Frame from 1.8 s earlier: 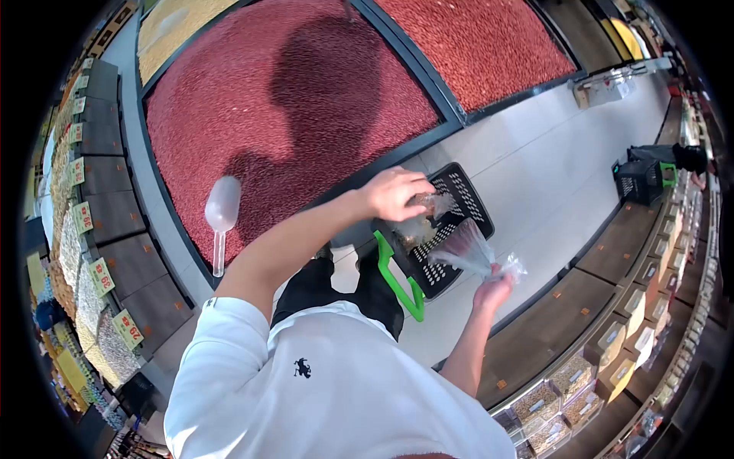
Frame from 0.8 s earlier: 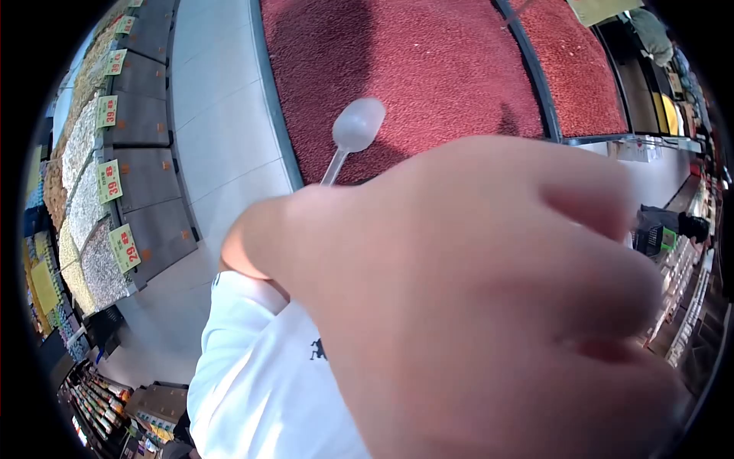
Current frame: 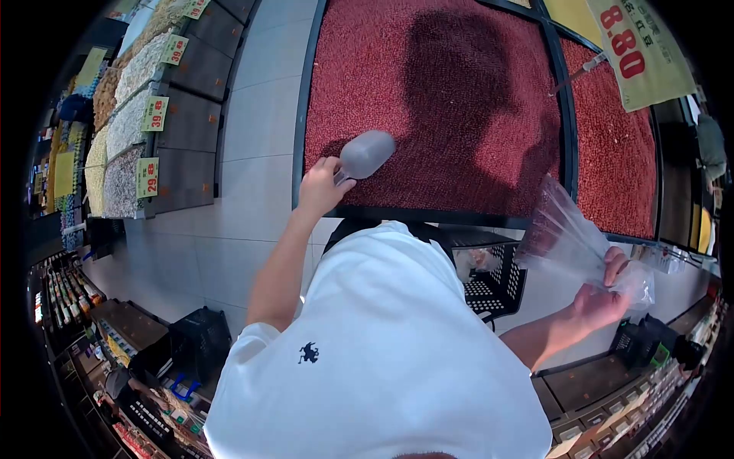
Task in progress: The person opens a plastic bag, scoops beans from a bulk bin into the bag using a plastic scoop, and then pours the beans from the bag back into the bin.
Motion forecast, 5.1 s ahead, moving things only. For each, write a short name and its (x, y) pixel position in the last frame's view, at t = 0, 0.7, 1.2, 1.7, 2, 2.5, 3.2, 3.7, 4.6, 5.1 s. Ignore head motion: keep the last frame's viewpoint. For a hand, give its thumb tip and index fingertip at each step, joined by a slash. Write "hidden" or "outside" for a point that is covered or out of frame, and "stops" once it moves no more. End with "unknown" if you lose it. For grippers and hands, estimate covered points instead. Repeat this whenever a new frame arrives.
translucent plastic scoop: (362, 158) (361, 152) (434, 136) (496, 153) (506, 158) (514, 152) stops
clear plastic bag: (577, 244) (585, 205) (590, 239) (583, 260) (596, 254) (600, 214) (479, 120) (414, 106) (391, 83) (397, 75)
left hand: (350, 181)/(340, 164) (334, 178)/(332, 163) (385, 178)/(406, 143) (501, 180)/(498, 182) (520, 187)/(519, 186) (509, 163)/(504, 184) (380, 99)/(415, 99) (333, 82)/(362, 78) (349, 26)/(382, 28) (368, 14)/(392, 15)
right hand: (630, 273)/(621, 277) (633, 225)/(624, 233) (641, 255)/(632, 258) (637, 283)/(625, 288) (654, 289)/(642, 291) (665, 249)/(658, 254) (570, 110)/(561, 108) (508, 100)/(498, 94) (461, 100)/(438, 91) (464, 101)/(430, 86)

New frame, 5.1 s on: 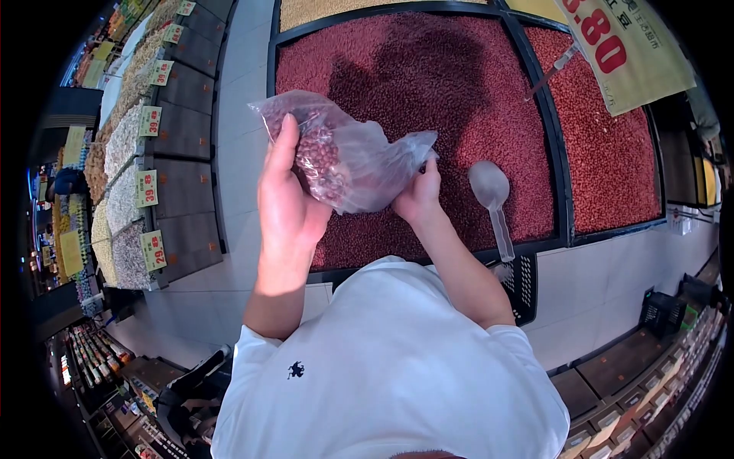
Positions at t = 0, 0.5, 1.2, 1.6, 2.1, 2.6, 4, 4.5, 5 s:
left hand: (281, 122)/(309, 108) (290, 108)/(323, 95) (284, 102)/(316, 86) (281, 103)/(312, 83) (278, 102)/(315, 78) (271, 105)/(307, 78) (265, 106)/(301, 87) (272, 101)/(302, 84) (278, 103)/(312, 86)

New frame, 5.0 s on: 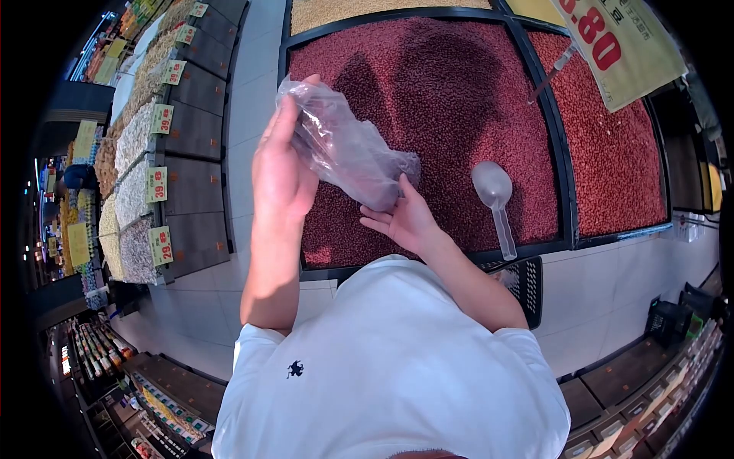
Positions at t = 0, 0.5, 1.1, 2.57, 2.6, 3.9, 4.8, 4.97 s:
clear plastic bag: (346, 147) (350, 152) (356, 166) (379, 140) (379, 140) (410, 106) (431, 90) (435, 87)
left hand: (286, 96)/(318, 82) (298, 101)/(328, 88) (318, 113)/(353, 111) (320, 135)/(319, 131) (320, 134)/(319, 129) (334, 79)/(330, 75) (350, 47)/(342, 44) (351, 41)/(343, 37)
right hand: (404, 173)/(373, 186) (398, 157)/(406, 121) (337, 121)/(333, 103) (420, 72)/(418, 62) (423, 71)/(421, 61) (524, 56)/(524, 45) (572, 65)/(573, 56) (575, 66)/(577, 56)

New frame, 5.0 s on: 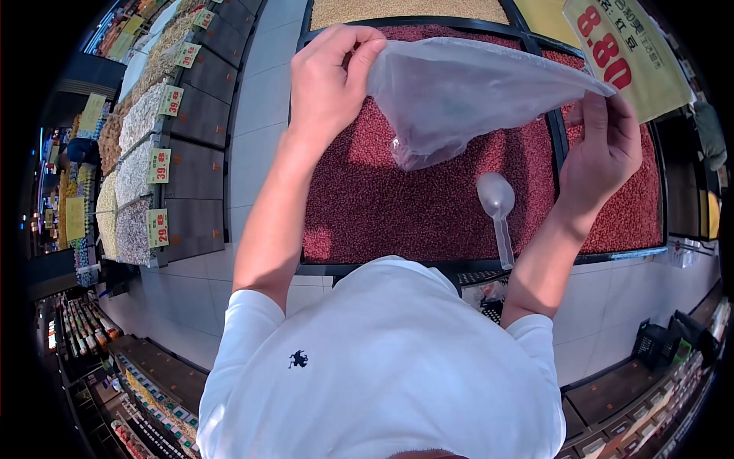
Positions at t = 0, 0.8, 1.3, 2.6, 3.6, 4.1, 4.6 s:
clear plastic bag: (459, 95) (477, 95) (489, 97) (489, 119) (527, 244) (451, 222) (277, 145)
left hand: (384, 42)/(376, 37) (382, 28)/(376, 24) (382, 23)/(374, 22) (354, 80)/(341, 71) (415, 177)/(432, 163) (312, 170)/(322, 168) (184, 179)/(187, 167)
right hand: (589, 90)/(591, 80) (609, 109)/(619, 100) (622, 125)/(637, 118) (644, 152)/(646, 136) (645, 180)/(632, 138) (548, 175)/(529, 157) (461, 218)/(436, 208)

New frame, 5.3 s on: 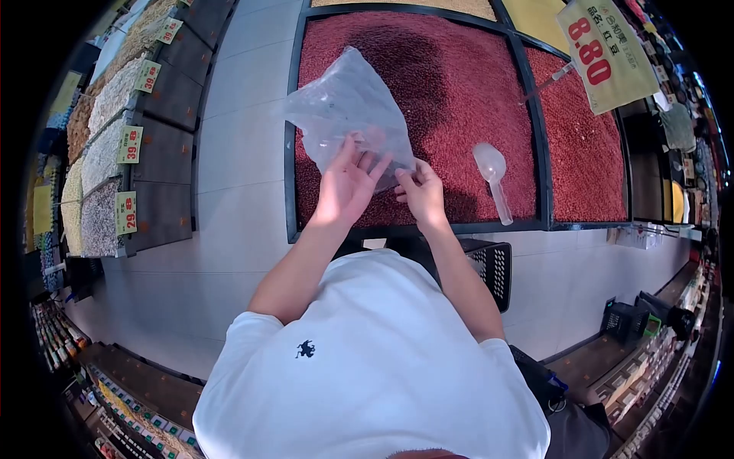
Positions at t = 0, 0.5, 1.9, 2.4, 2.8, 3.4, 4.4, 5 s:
translucent plastic scoop: (492, 172) (492, 172) (492, 172) (492, 167) (502, 167) (514, 178) (501, 193) (493, 180)
clear plastic bag: (353, 115) (371, 119) (338, 113) (340, 115) (342, 112) (348, 112) (355, 110) (360, 110)
left hand: (346, 137)/(359, 131) (395, 179)/(390, 154) (339, 161)/(355, 122) (340, 157)/(355, 115) (342, 150)/(357, 108) (347, 147)/(363, 106) (351, 139)/(367, 94) (353, 138)/(370, 94)
right hand: (397, 171)/(402, 160) (422, 149)/(418, 150) (448, 160)/(454, 153) (492, 194)/(504, 177) (509, 190)/(517, 181) (527, 208)/(522, 202) (518, 221)/(509, 216) (505, 202)/(495, 197)

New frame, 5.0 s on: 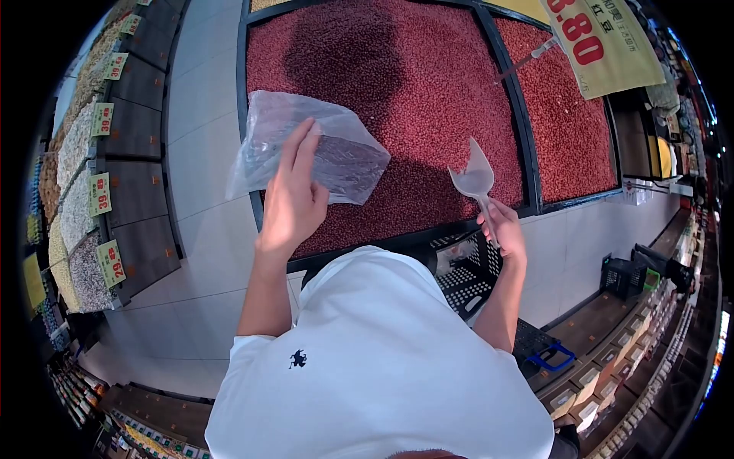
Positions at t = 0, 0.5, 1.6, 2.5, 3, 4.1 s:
translucent plastic scoop: (475, 179) (478, 179) (390, 194) (367, 168) (368, 171) (404, 170)
clear plastic bag: (310, 147) (304, 149) (280, 151) (278, 159) (277, 162) (311, 178)
left hand: (309, 180)/(318, 127) (305, 181)/(312, 128) (304, 187)/(306, 132) (299, 202)/(298, 140) (318, 202)/(319, 143) (347, 214)/(344, 149)
right hand: (490, 205)/(479, 198) (499, 216)/(488, 210) (451, 229)/(436, 213) (418, 199)/(413, 187) (419, 206)/(415, 191) (453, 219)/(446, 186)

